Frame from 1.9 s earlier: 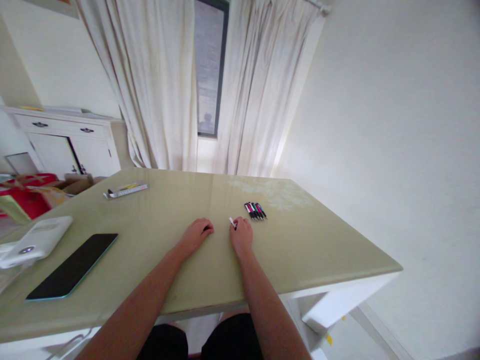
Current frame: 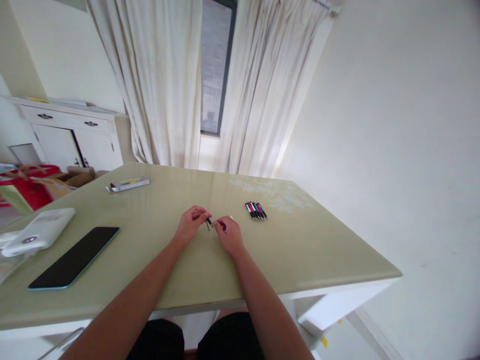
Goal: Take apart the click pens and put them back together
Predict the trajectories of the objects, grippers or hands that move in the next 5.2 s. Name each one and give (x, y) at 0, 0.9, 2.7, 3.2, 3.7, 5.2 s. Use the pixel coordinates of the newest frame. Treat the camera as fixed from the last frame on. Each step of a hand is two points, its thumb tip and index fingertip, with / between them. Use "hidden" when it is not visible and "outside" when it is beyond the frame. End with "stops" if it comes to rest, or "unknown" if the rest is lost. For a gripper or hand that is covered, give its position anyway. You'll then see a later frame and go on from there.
black pen grip section: (210, 222) (222, 222) (222, 221) (222, 221) (222, 221) hidden
thin pen ink refill: (208, 226) (207, 223) hidden (206, 220) (208, 227) (205, 215)
right hand: (216, 222)/(216, 226) (226, 226)/(226, 229) (195, 244)/(191, 225) (223, 223)/(220, 220) (218, 227)/(215, 229) (214, 224)/(212, 224)

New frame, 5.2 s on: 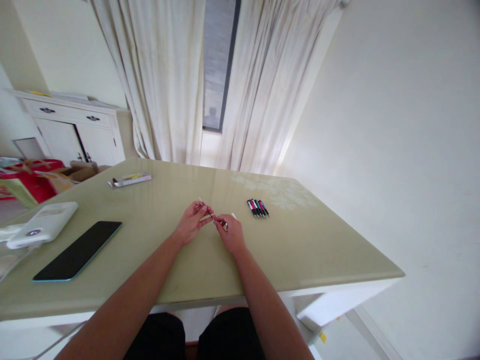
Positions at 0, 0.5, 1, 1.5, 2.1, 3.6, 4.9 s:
white pen barrel with black clicker: (234, 216) (234, 216) (234, 216) (234, 216) (234, 216) (227, 213) (222, 218)
black pen grip section: hidden hidden hidden (224, 219) (212, 217) (201, 215) (206, 220)
left hand: (208, 207)/(203, 207) (209, 207)/(203, 207) (213, 212)/(208, 210) (210, 207)/(205, 207) (204, 204)/(199, 201) (211, 213)/(213, 214) (218, 221)/(218, 221)
right hand: (216, 221)/(213, 221) (218, 219)/(216, 220) (219, 219)/(218, 219) (227, 217)/(228, 218) (218, 223)/(217, 219) (229, 214)/(228, 213) (221, 218)/(220, 215)

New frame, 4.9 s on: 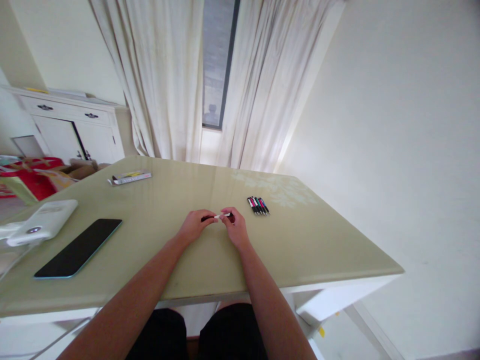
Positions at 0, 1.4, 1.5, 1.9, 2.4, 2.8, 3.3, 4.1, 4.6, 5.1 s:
white pen barrel with black clicker: (223, 215) (224, 217) (223, 216) (222, 216) (222, 217) (223, 216) (223, 216) (229, 211) (231, 210) (234, 211)
black pen grip section: (207, 217) hidden hidden hidden hidden hidden hidden (217, 211) stops
left hand: (218, 219)/(218, 218) (219, 218)/(218, 222) (219, 218)/(217, 221) (220, 219)/(218, 220) (220, 218)/(218, 219) (219, 219)/(218, 221) (219, 219)/(217, 219) (214, 208)/(214, 209) (214, 210)/(213, 208) (217, 214)/(215, 213)
right hand: (221, 215)/(221, 213) (225, 210)/(224, 214) (226, 210)/(224, 215) (228, 210)/(225, 214) (229, 209)/(225, 213) (232, 209)/(226, 212) (233, 208)/(227, 212) (240, 205)/(237, 209) (242, 205)/(240, 208) (245, 204)/(245, 208)

